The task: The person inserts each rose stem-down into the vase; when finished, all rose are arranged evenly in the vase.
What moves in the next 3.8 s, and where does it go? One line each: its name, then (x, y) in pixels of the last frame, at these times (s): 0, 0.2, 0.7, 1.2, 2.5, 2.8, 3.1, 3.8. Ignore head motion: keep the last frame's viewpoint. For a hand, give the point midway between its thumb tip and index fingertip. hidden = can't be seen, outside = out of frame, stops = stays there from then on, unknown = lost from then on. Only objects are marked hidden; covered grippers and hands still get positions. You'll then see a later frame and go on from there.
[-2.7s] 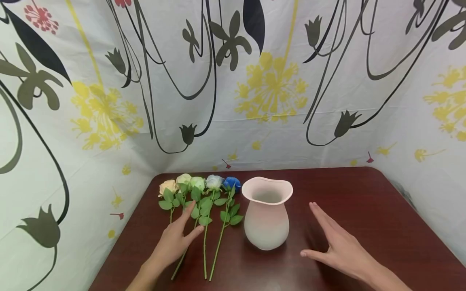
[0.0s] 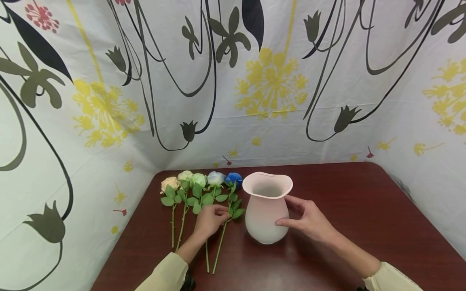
blue rose: (234, 180) (234, 178) (233, 168) (233, 152) (212, 86) (197, 75) (180, 79) (166, 88)
left hand: (233, 213) (232, 211) (229, 202) (227, 191) (220, 155) (220, 147) (219, 145) (219, 142)

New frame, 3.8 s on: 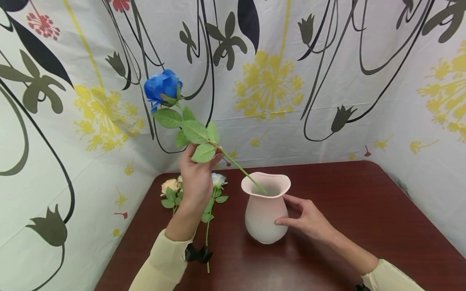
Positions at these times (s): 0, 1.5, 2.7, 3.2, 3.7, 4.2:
blue rose: (165, 91) (280, 135) (297, 158) stops
left hand: (218, 143) (264, 171) (226, 162) (212, 166) (209, 177) (213, 191)

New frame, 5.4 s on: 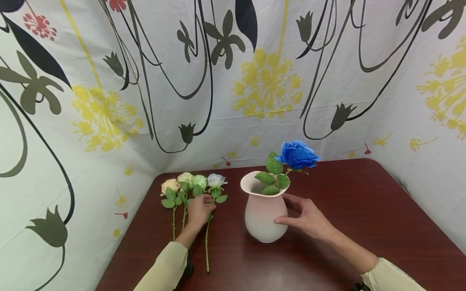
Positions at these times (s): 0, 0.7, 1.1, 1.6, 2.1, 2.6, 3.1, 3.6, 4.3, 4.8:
bluish-white rose: (216, 181) (220, 182) (220, 183) (223, 180) (230, 181) (230, 178) (230, 170) (231, 159) (232, 141) (237, 132)
left hand: (218, 201) (219, 202) (220, 202) (222, 199) (223, 198) (222, 196) (222, 188) (224, 180) (226, 171) (227, 165)

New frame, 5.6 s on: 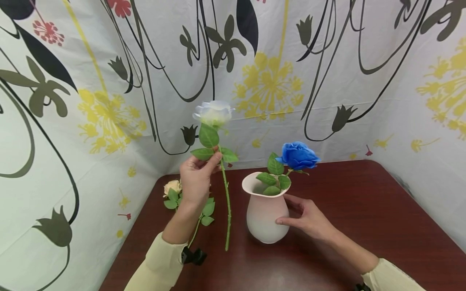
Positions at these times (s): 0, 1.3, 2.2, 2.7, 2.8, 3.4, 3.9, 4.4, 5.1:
bluish-white rose: (214, 115) (143, 129) (183, 126) (225, 140) (253, 147) (281, 175) (285, 176) (288, 178) (293, 176)
left hand: (224, 151) (189, 138) (220, 149) (246, 164) (260, 173) (268, 190) (275, 194) (278, 191) (281, 192)

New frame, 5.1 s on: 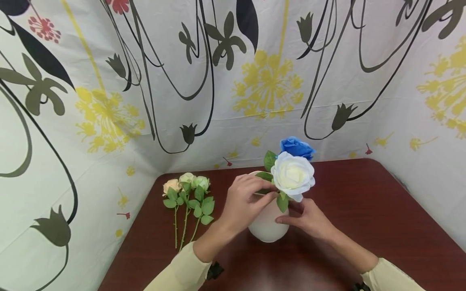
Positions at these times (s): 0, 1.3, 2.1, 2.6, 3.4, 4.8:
light green rose: (202, 184) (202, 184) (202, 184) (202, 184) (206, 184) (212, 166)
left hand: (281, 191) (208, 170) (205, 192) (208, 198) (209, 203) (213, 189)

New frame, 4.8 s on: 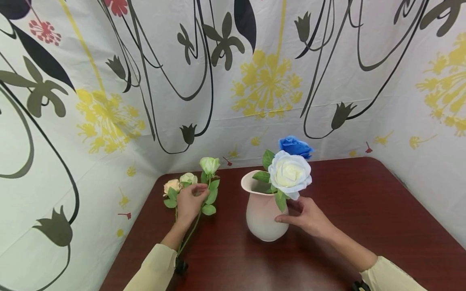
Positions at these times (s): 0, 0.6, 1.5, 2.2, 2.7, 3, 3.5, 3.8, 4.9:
light green rose: (210, 166) (211, 149) (216, 132) (200, 116) (185, 110) (168, 102) (141, 96) (145, 97) (225, 122)
left hand: (213, 189) (216, 176) (219, 163) (213, 150) (204, 142) (193, 134) (175, 127) (179, 128) (236, 159)

